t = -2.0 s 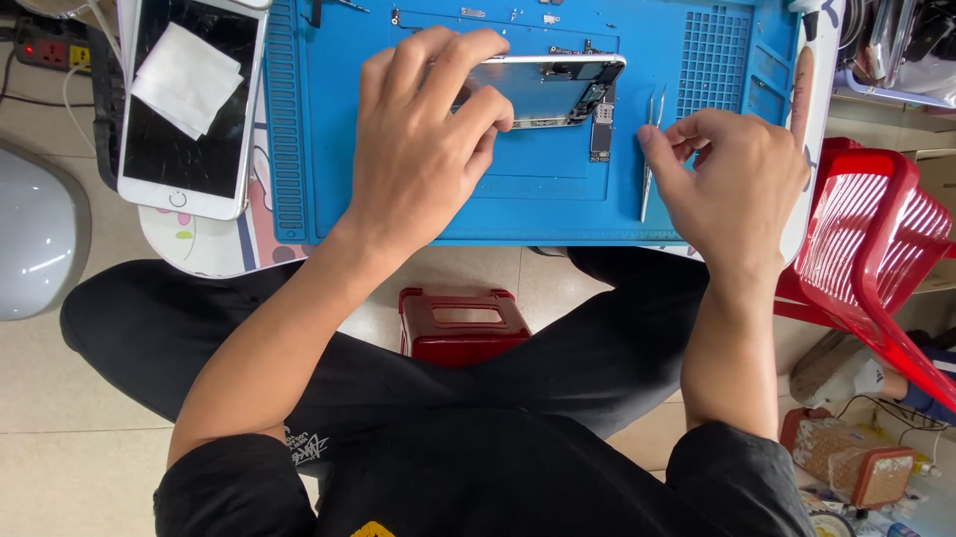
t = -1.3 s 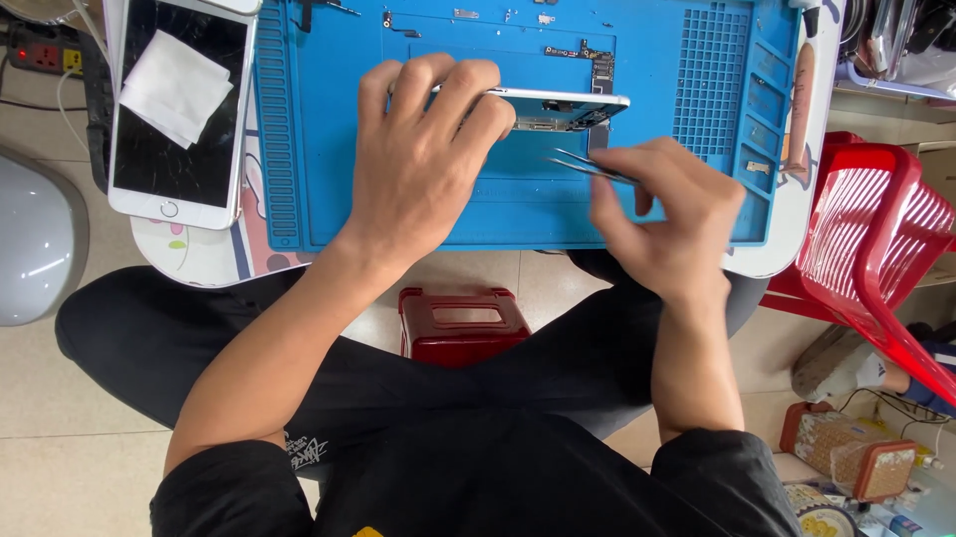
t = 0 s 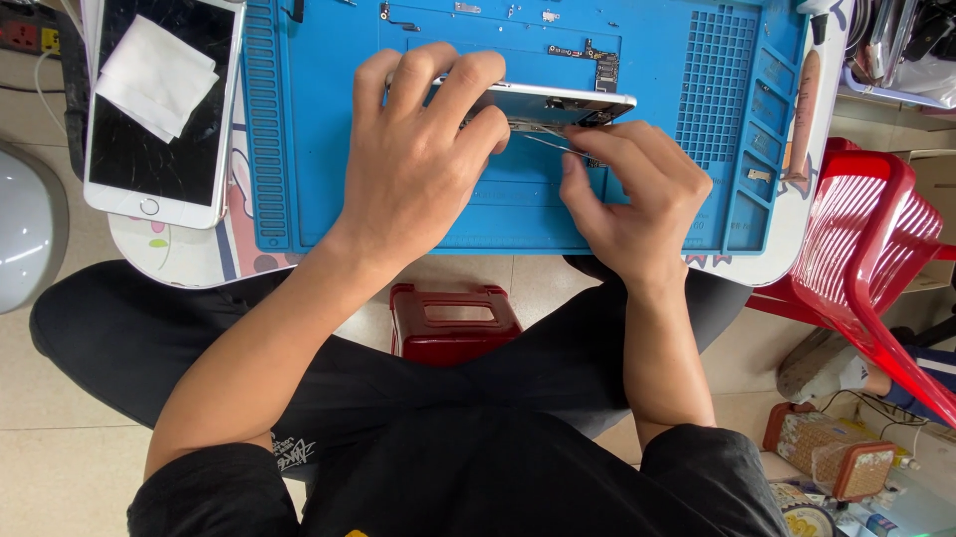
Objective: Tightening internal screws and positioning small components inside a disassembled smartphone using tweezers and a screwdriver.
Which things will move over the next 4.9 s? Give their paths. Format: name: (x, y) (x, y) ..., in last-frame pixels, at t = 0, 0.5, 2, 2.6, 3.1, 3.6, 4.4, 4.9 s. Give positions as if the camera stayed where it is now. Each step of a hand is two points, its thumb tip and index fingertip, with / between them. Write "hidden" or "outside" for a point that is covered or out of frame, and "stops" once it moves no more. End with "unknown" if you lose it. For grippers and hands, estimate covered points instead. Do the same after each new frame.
curved metal tweezers: (572, 146) (574, 147) hidden hidden hidden hidden (631, 135) (620, 135)
left hand: (480, 93)/(480, 141) (502, 99)/(488, 129) (470, 98)/(475, 147) (469, 97)/(470, 150) (482, 93)/(475, 143) (483, 98)/(481, 131) (523, 111)/(518, 128) (514, 104)/(508, 145)
right hand: (573, 147)/(568, 141) (576, 148)/(566, 146) outside outside unknown

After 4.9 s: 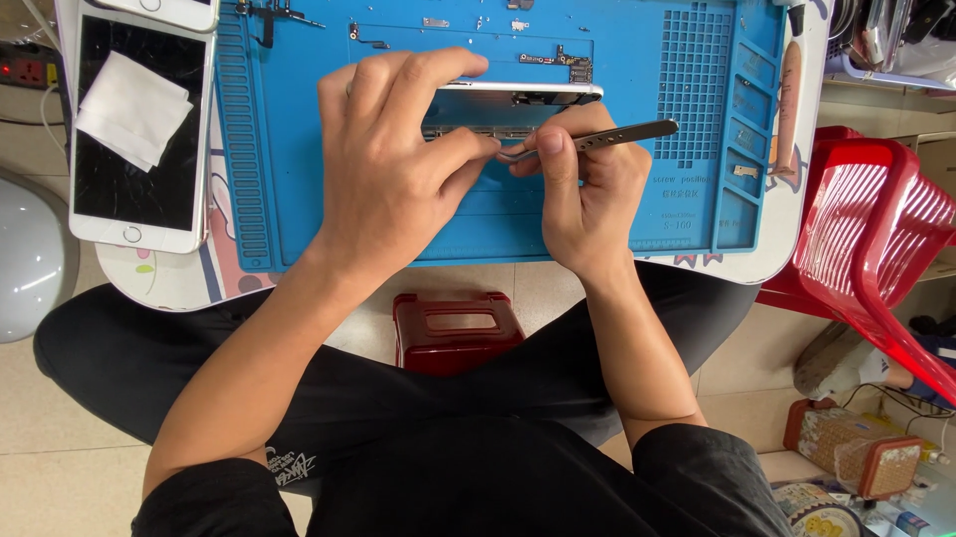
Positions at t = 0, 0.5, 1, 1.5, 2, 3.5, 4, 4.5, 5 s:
curved metal tweezers: (589, 142) (588, 141) (593, 189) (570, 190) (570, 185) (565, 192) (571, 185) (588, 166) (554, 148)
left hand: (484, 116)/(479, 157) (496, 127)/(480, 154) (490, 106)/(478, 125) (491, 113)/(479, 125) (491, 114)/(480, 126) (493, 115)/(479, 127) (494, 118)/(482, 132) (472, 107)/(480, 127) (440, 98)/(466, 133)
right hand: (556, 127)/(533, 146) (558, 127)/(533, 147) (563, 178)/(552, 166) (540, 166)/(523, 161) (540, 164)/(524, 156) (536, 169)/(521, 157) (538, 167)/(520, 157) (565, 151)/(536, 145) (527, 133)/(505, 149)

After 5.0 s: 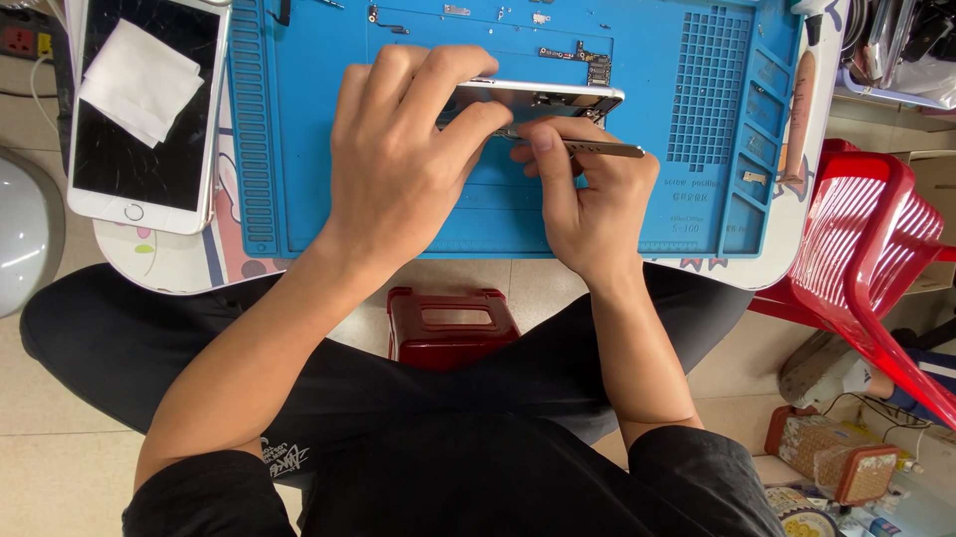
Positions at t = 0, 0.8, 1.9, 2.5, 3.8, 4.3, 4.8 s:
curved metal tweezers: (574, 145) (568, 144) (574, 145) (704, 122) (650, 136) stops
left hand: (460, 87)/(486, 124) (463, 87)/(481, 131) (464, 92)/(480, 133) (464, 90)/(482, 129) (471, 102)/(467, 136) (463, 122)/(468, 139) (468, 121)/(465, 136)
right hand: (547, 128)/(522, 143) (539, 128)/(519, 148) (545, 127)/(522, 145) (688, 99)/(692, 83) outside unknown

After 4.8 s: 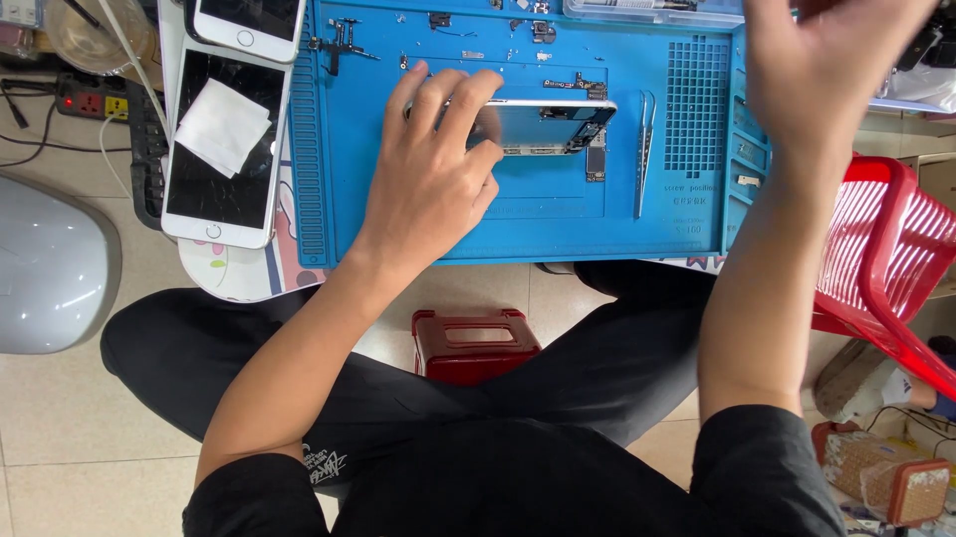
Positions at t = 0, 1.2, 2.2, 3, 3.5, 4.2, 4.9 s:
small blue precision screwdriver: hidden (528, 146) (540, 132) (538, 133) (535, 134) (522, 123) (521, 124)
left hand: (483, 147)/(482, 159) (489, 130)/(478, 168) stops

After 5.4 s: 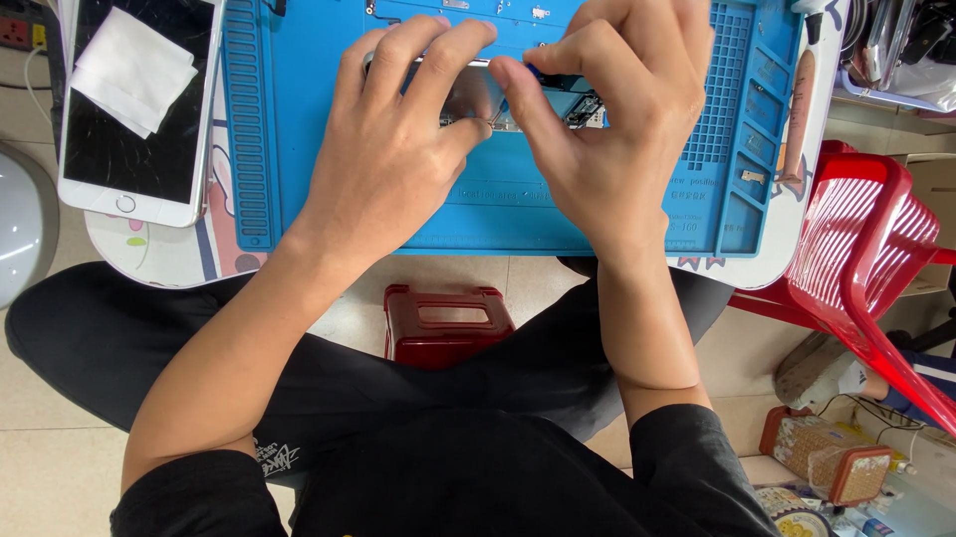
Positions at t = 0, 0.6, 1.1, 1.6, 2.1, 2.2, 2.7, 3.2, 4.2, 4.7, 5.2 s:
open silver smartphone housing: (493, 94) (490, 92) (491, 94) (492, 90) (491, 91) (493, 90) (494, 91) (496, 92) (496, 80) stops
small blue precision screwdriver: (517, 82) (501, 85) (502, 92) (504, 92) (503, 93) (503, 88) (504, 96) (499, 97) hidden hidden hidden
left hand: (479, 81)/(469, 113) (476, 78)/(472, 108) (471, 75)/(464, 108) (456, 89)/(460, 118) (459, 90)/(459, 120) (462, 92)/(458, 118) (454, 93)/(464, 121) (465, 94)/(461, 123) (463, 95)/(460, 112) (452, 95)/(446, 123) (427, 87)/(482, 77)
right hand: (500, 39)/(540, 70) (483, 66)/(497, 69) (497, 50)/(503, 61) (502, 57)/(506, 67) (505, 61)/(507, 63) (511, 62)/(503, 61) (509, 57)/(504, 68) (506, 64)/(508, 77) unknown

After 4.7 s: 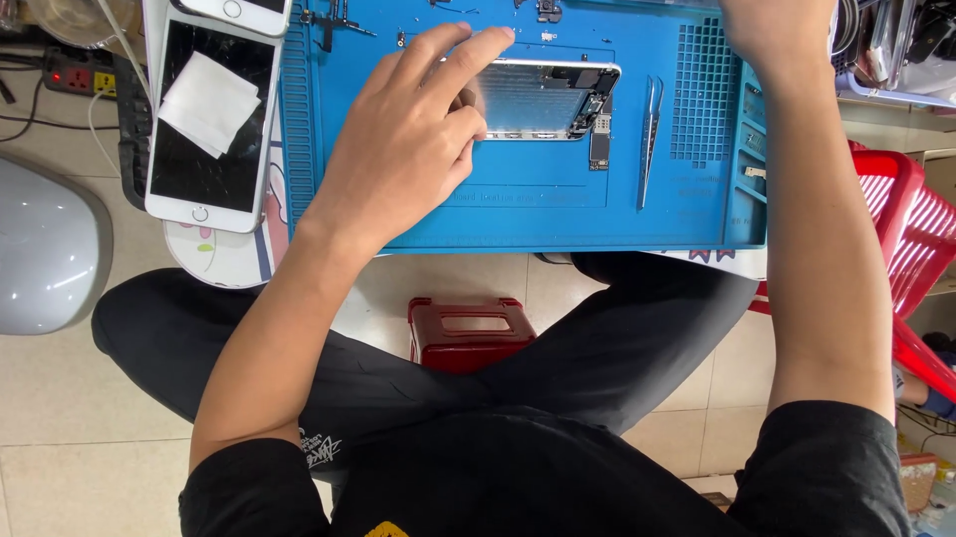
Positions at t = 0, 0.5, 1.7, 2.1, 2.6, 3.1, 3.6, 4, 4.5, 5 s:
open silver smartphone housing: (505, 98) (503, 101) (505, 132) (508, 130) (507, 127) (496, 131) (508, 120) stops
curved metal tweezers: (648, 142) (648, 142) outside outside outside outside (591, 101) (582, 109) stops
left hand: (464, 118)/(459, 141) (442, 111)/(489, 100) (485, 118)/(500, 95) (482, 109)/(508, 79) (485, 109)/(508, 75) (501, 118)/(515, 115) (513, 106)/(514, 83) (512, 99)/(516, 101) stops
right hand: outside/(776, 4) (716, 5)/(722, 27) outside outside outside outside (601, 94)/(593, 95) (576, 104)/(574, 102) stops

